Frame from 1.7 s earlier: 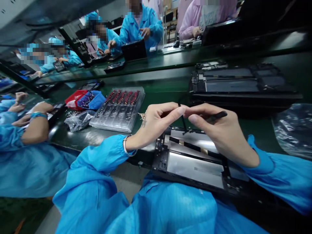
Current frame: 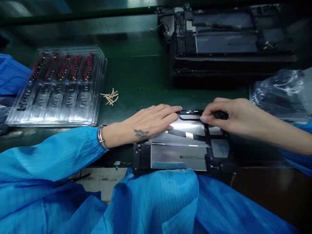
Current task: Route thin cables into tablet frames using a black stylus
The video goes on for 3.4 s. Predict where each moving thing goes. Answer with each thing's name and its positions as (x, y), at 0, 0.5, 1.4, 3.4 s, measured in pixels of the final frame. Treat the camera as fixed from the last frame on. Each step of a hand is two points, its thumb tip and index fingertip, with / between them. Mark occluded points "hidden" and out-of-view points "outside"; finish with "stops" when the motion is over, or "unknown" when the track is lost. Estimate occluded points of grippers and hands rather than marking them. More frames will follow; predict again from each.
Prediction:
left hand: (173, 127)/(173, 121) (170, 126)/(172, 122) (167, 124)/(179, 117) unknown

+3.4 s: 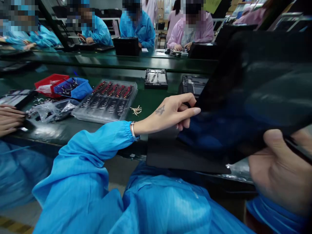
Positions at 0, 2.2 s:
black tablet frame with silver panel: (196, 84) (191, 136)
left hand: (212, 111)/(193, 112) (182, 111)/(183, 104)

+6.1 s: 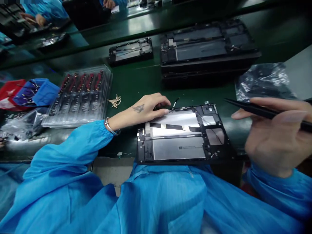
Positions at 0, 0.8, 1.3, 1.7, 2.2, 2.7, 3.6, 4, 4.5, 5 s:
black stylus tool: (268, 113) (258, 111) (263, 114) (265, 115) (263, 112) (291, 110) outside outside outside outside
left hand: (168, 112)/(169, 107) (172, 109)/(171, 103) (161, 100)/(160, 100) (188, 109)/(182, 110) (173, 98)/(172, 104) (180, 97)/(183, 94) (256, 115)/(260, 112) (254, 115)/(257, 113) (250, 114)/(254, 113) (251, 114)/(254, 113)
right hand: (298, 108)/(252, 99) (281, 107)/(248, 98) (276, 106)/(248, 99) (268, 106)/(241, 99) (271, 105)/(249, 97) unknown

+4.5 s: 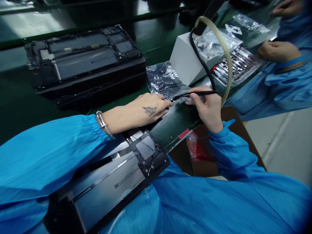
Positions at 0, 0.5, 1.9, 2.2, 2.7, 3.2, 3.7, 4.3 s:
black stylus tool: (196, 94) (195, 95) hidden hidden (96, 117) (97, 119) (96, 120) (94, 123)
left hand: (166, 111)/(169, 107) (166, 111)/(170, 107) (233, 137)/(259, 110) (80, 147)/(97, 137) (73, 176)/(86, 165) (73, 181)/(85, 169) stops

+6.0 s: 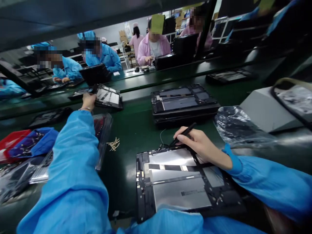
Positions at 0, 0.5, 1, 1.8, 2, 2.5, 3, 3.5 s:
black tablet frame with silver panel: hidden (182, 75) (185, 95) stops
right hand: (176, 134)/(175, 139) (178, 135)/(177, 140) (178, 136)/(178, 139) (176, 141)/(175, 143) (176, 140)/(175, 142) (176, 139)/(175, 141) (175, 141)/(175, 143) (177, 139)/(176, 142)

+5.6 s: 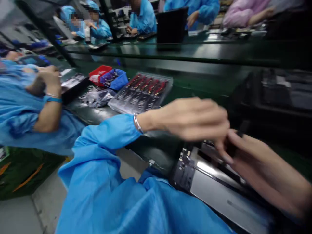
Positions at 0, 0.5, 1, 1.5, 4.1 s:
black stylus tool: (237, 138) (252, 136) (248, 142) (254, 134) hidden
thin black flex cable: (226, 140) (225, 146) (217, 129) (223, 122) hidden
tan adhesive backing strip: hidden (225, 123) (209, 119) hidden hidden
left hand: (208, 123)/(212, 123) (225, 149)/(221, 144) (198, 112)/(194, 117) (196, 116)/(196, 116) (180, 171)/(182, 162)
right hand: (226, 136)/(221, 150) (221, 137)/(216, 137) (222, 138)/(217, 139) (222, 134)/(218, 135) unknown

